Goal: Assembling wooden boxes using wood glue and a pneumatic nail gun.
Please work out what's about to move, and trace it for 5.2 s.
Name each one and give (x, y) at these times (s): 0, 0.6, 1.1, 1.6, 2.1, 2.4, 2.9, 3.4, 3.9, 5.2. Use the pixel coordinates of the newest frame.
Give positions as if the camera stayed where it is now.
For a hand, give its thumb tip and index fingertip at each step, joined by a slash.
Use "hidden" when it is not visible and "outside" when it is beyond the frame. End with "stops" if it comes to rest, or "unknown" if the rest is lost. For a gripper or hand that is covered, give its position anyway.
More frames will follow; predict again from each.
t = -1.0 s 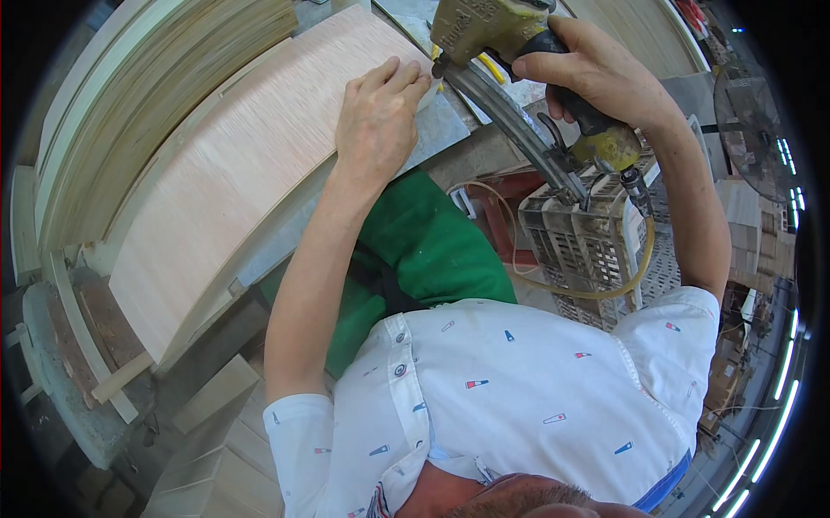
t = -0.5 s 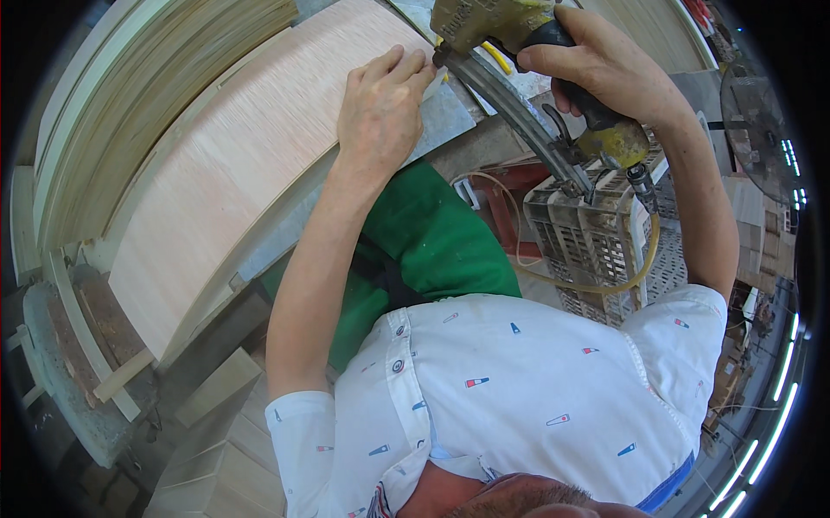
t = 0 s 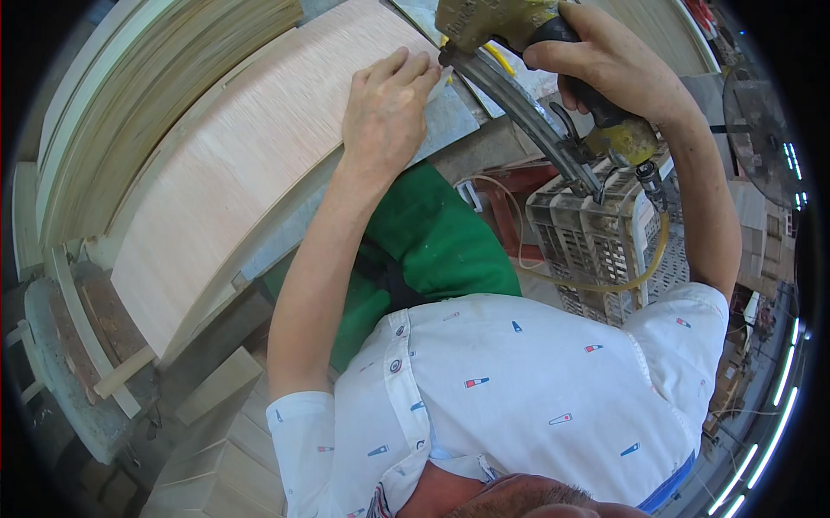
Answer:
pneumatic nail gun: (541, 70) (498, 14) (486, 18) (101, 304) (104, 349) (106, 348) (108, 358) (140, 397) (141, 383) (230, 237)
curved wooden box with plywood top: (257, 161) (253, 156) (222, 196) (202, 241) (199, 257) (201, 260) (203, 246) (228, 254) (229, 252) (213, 217)
left hand: (416, 88)/(434, 68) (419, 89)/(435, 69) (393, 110)/(396, 94) (171, 331)/(148, 337) (170, 327)/(157, 326) (171, 325)/(156, 324) (164, 323)/(154, 315) (161, 322)/(157, 310) (160, 322)/(158, 310) (155, 332)/(155, 321)
right hand: (536, 50)/(548, 45) outside/(493, 12) (502, 4)/(507, 3) (105, 267)/(104, 234) (99, 323)/(100, 302) (102, 321)/(102, 303) (103, 334)/(101, 306) (138, 371)/(135, 346) (145, 354)/(145, 324) (266, 215)/(285, 174)

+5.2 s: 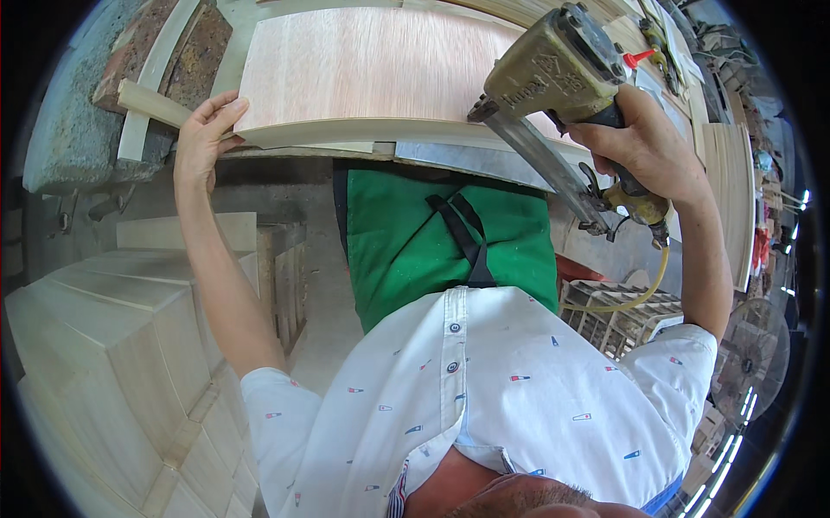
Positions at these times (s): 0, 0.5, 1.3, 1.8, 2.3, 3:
pneumatic nail gun: (571, 117) (605, 134) (645, 165) (687, 174) (637, 140) (646, 142)
curved wooden box with plywood top: (409, 78) (418, 81) (425, 89) (438, 95) (445, 97) (479, 101)
left hand: (242, 97)/(240, 94) (238, 100)/(237, 97) (224, 106)/(220, 101) (204, 118)/(199, 115) (213, 112)/(211, 108) (226, 158)/(210, 150)
right hand: (575, 131)/(588, 127) (613, 147)/(619, 144) (642, 173)/(648, 167) (689, 167)/(689, 167) (628, 141)/(641, 139) (611, 162)/(602, 155)

